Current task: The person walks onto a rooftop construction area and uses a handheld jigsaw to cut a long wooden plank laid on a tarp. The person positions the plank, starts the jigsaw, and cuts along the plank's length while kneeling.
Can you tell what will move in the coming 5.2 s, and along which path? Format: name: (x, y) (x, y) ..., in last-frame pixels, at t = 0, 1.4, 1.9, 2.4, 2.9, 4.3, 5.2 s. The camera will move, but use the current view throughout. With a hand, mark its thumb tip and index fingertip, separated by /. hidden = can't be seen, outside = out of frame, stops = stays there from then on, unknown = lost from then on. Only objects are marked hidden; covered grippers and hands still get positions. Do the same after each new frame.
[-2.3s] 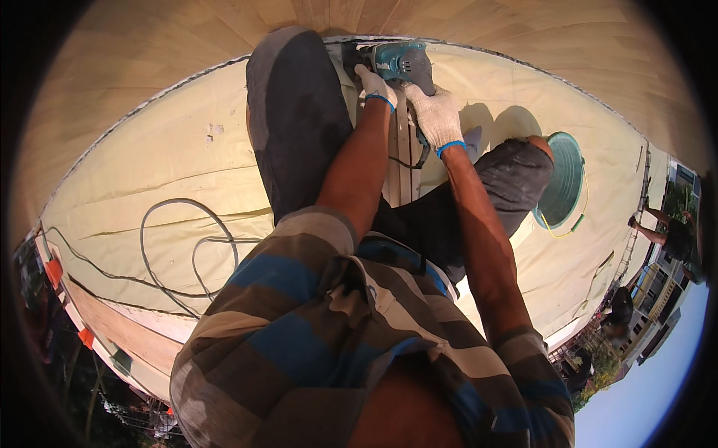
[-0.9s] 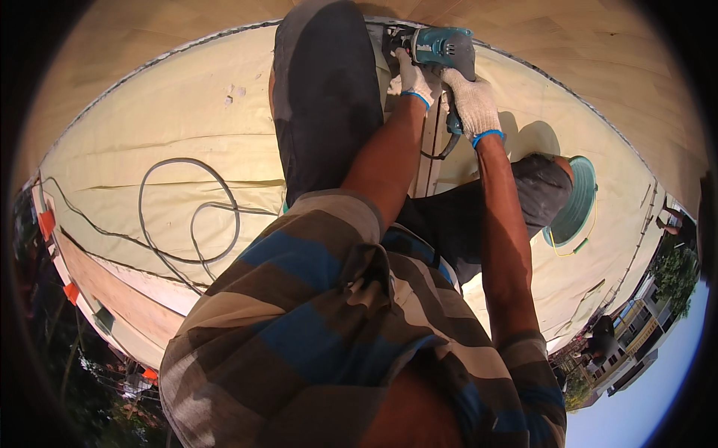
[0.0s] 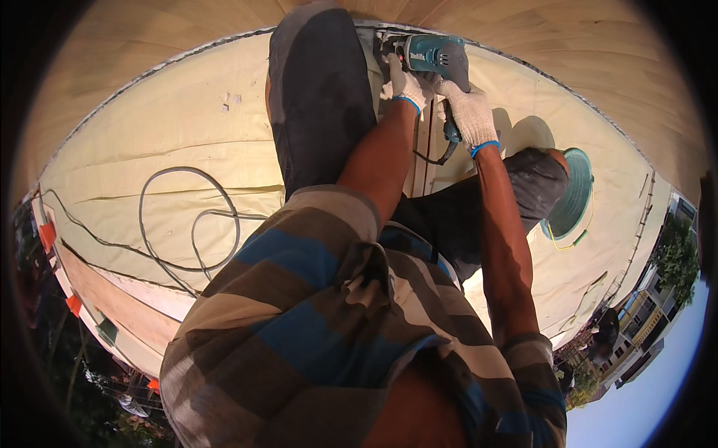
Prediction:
teal corded power drill: (434, 56) (442, 66) (441, 62) (443, 59) (440, 53) (430, 74) (424, 82)
left hand: (386, 55)/(421, 51) (400, 58)/(425, 57) (399, 55)/(425, 54) (397, 54)/(424, 52) (394, 51)/(425, 49) (387, 68)/(418, 63) (385, 78)/(417, 71)
right hand: (440, 84)/(443, 99) (444, 94)/(445, 104) (443, 87)/(443, 99) (446, 82)/(446, 95) (444, 73)/(447, 90) (434, 108)/(437, 112) (430, 116)/(434, 118)

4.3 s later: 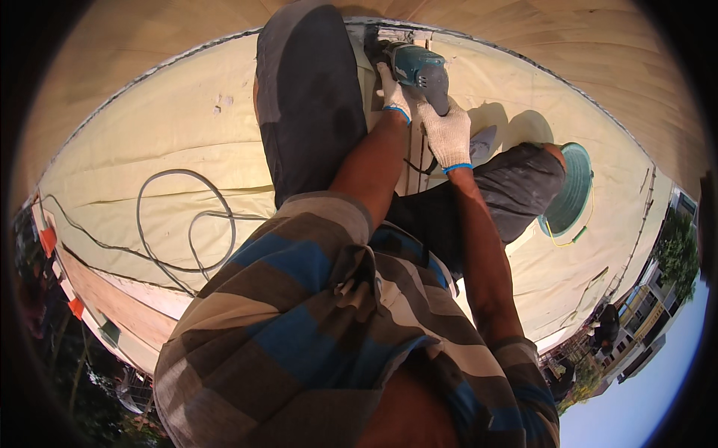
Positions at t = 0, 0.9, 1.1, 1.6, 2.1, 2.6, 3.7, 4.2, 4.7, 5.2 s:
teal corded power drill: (418, 67) (412, 76) (406, 79) (416, 80) (414, 78) (424, 71) (399, 78) (393, 80) (392, 79) (386, 86)
left hand: (375, 64)/(407, 57) (374, 74)/(407, 65) (373, 80)/(404, 69) (380, 79)/(417, 73) (382, 74)/(411, 66) (384, 62)/(414, 61) (373, 74)/(399, 67) (395, 79)/(404, 74) (388, 73)/(407, 73) (362, 85)/(381, 71)
right hand: (422, 102)/(426, 106) (419, 111)/(424, 112) (417, 124)/(424, 119) (421, 127)/(429, 120) (418, 122)/(427, 109) (427, 107)/(433, 109) (405, 126)/(413, 109) (402, 127)/(410, 109) (399, 124)/(413, 107) (400, 133)/(410, 109)

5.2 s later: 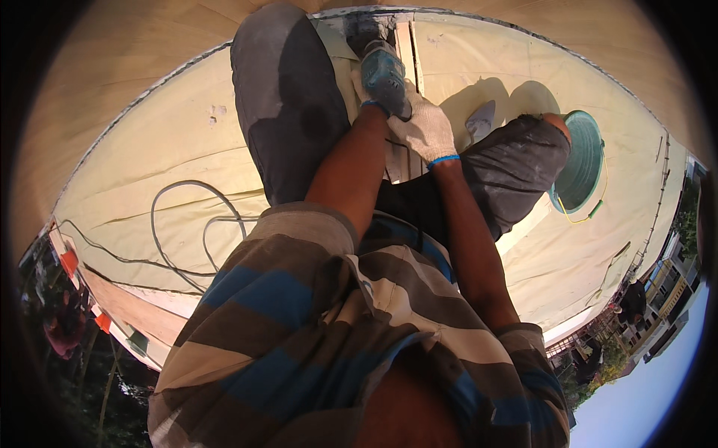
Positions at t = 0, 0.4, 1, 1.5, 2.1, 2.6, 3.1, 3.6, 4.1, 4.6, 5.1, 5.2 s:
teal corded power drill: (383, 74) (384, 74) (379, 74) (379, 68) (376, 74) (373, 93) (376, 98) (387, 74) (389, 67) (375, 67) (352, 51) (351, 50)
left hand: (362, 75)/(379, 60) (389, 91)/(383, 68) (359, 68)/(371, 59) (355, 71)/(375, 57) (330, 66)/(347, 68) (362, 79)/(355, 94) (372, 71)/(354, 86) (355, 56)/(382, 58) (355, 55)/(385, 49) (348, 66)/(375, 50) (311, 53)/(342, 36) (302, 51)/(341, 35)
right hand: (396, 120)/(405, 95) (390, 115)/(403, 92) (384, 114)/(396, 90) (388, 110)/(398, 88) (388, 117)/(394, 102) (387, 128)/(385, 124) (394, 140)/(393, 120) (393, 112)/(400, 103) (395, 97)/(406, 83) (398, 110)/(404, 86) (362, 80)/(366, 78) (359, 82)/(362, 81)

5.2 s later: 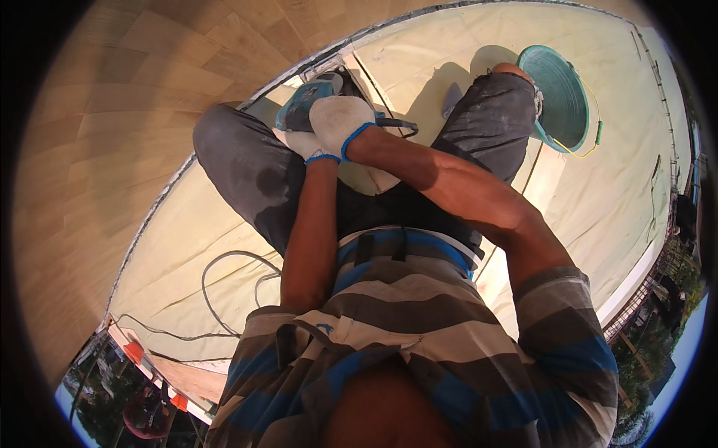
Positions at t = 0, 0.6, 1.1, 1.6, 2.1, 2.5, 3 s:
teal corded power drill: (306, 102) (305, 107) (294, 101) (283, 88) (287, 85) (304, 101) (310, 114)
left hand: (271, 119)/(295, 93) (275, 122)/(293, 94) (272, 119)/(284, 96) (275, 110)/(289, 90) (283, 106)/(297, 86) (287, 108)/(300, 87) (285, 117)/(308, 88)
right hand: (321, 125)/(326, 123) (324, 123)/(328, 119) (301, 124)/(307, 118) (276, 110)/(279, 108) (289, 100)/(293, 98) (323, 125)/(327, 115) (331, 136)/(335, 125)

